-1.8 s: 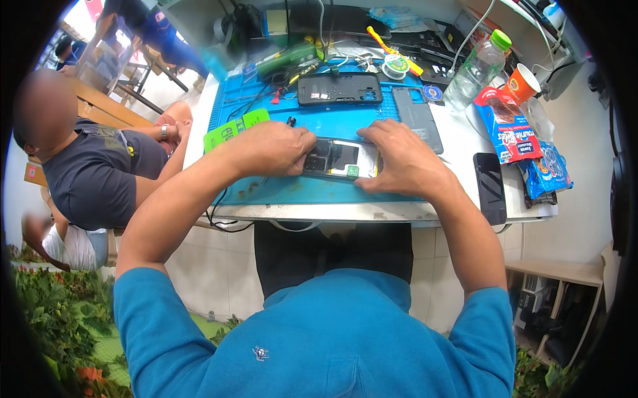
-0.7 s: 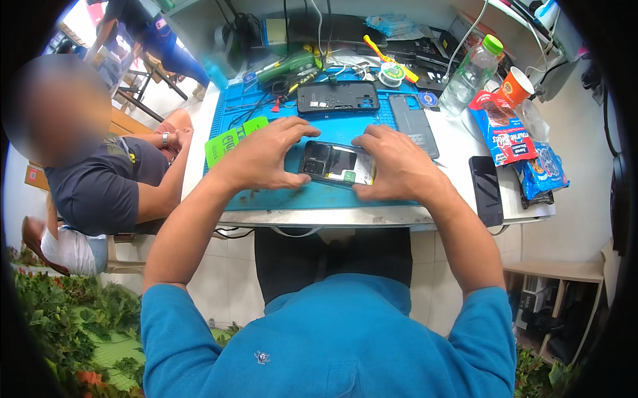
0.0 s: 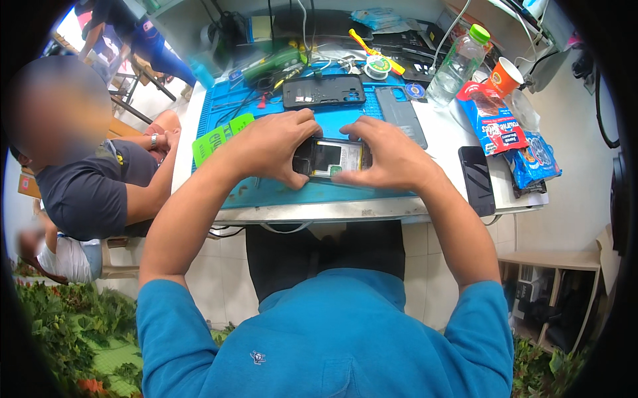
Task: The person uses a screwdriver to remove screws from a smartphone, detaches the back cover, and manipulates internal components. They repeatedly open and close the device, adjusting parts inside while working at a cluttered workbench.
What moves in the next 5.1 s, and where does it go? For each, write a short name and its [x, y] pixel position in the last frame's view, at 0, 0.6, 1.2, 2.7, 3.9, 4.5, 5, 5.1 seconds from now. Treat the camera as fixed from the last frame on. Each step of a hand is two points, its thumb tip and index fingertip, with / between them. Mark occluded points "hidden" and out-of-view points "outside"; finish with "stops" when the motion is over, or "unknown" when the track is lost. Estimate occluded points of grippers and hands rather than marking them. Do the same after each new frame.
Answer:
smartphone with back cover removed: [333, 160] [319, 145] [320, 146] [317, 137] [323, 142] stops
left hand: [299, 176]/[315, 137] [292, 160]/[299, 130] [284, 144]/[294, 130] [281, 125]/[284, 111] [284, 132]/[292, 114] [282, 130]/[289, 124] [283, 130]/[291, 114] [285, 131]/[295, 114]
right hand: [346, 172]/[348, 134] [348, 148]/[345, 135] [343, 160]/[345, 144] [328, 173]/[351, 148] [336, 179]/[358, 149] stops

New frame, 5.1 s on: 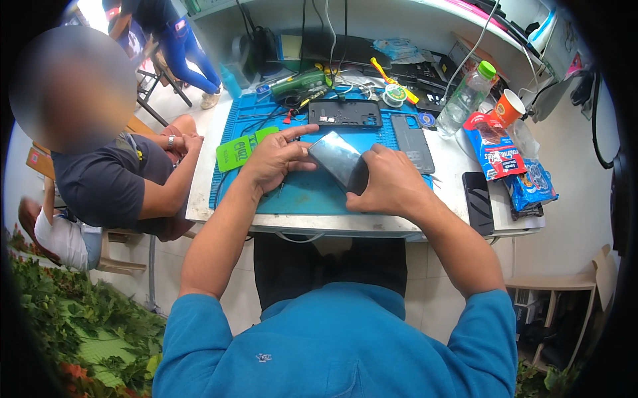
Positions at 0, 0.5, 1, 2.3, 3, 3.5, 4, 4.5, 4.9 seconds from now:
smartphone with back cover removed: [340, 162] [337, 165] [344, 172] [346, 177] [346, 177] [348, 179] [357, 161] [364, 152] [367, 143]
left hand: [308, 148]/[317, 132] [306, 156]/[316, 131] [304, 169]/[326, 145] [311, 164]/[325, 147] [312, 162]/[323, 151] [313, 162]/[324, 152] [314, 142]/[328, 131] [327, 123]/[330, 113] [323, 122]/[325, 117]
right hand: [353, 197]/[373, 172] [355, 199]/[370, 170] [369, 201]/[369, 163] [371, 203]/[369, 165] [373, 203]/[368, 164] [373, 203]/[368, 165] [380, 191]/[362, 147] [390, 173]/[358, 144] [397, 140]/[355, 140]

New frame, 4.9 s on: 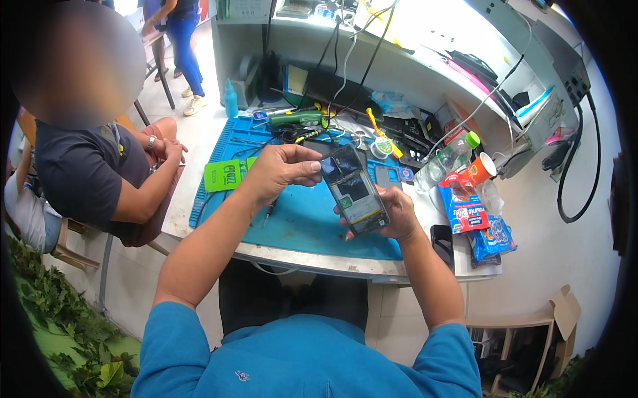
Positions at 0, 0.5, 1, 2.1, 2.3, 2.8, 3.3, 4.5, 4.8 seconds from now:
smartphone with back cover removed: [354, 190] [353, 193] [350, 200] [345, 205] [345, 205] [345, 208] [346, 210] [335, 219] [335, 218]
left hand: [319, 164]/[319, 159] [318, 170]/[318, 164] [314, 173]/[315, 168] [312, 178]/[314, 174] [312, 179]/[314, 175] [308, 181]/[313, 175] [309, 182]/[313, 178] [304, 211]/[300, 207] [304, 207]/[301, 205]
right hand: [382, 192]/[342, 185] [382, 182]/[345, 185] [375, 188]/[342, 191] [369, 198]/[338, 197] [368, 198]/[337, 198] [369, 198]/[336, 200] [368, 198]/[338, 203] [344, 244]/[348, 202] [345, 244]/[348, 204]

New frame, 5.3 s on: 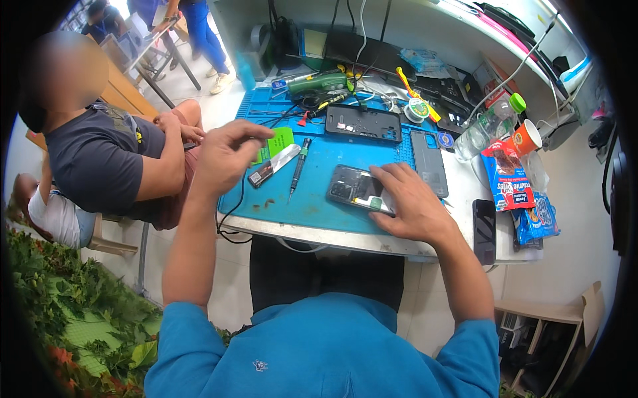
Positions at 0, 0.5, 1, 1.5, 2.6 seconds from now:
green electric rotary tool: [317, 84] [317, 84] [326, 83] [291, 73] [244, 218]
left hand: [258, 146]/[271, 139] [312, 76]/[309, 66] [332, 86]/[337, 68] [290, 76]/[293, 64] [241, 208]/[256, 197]

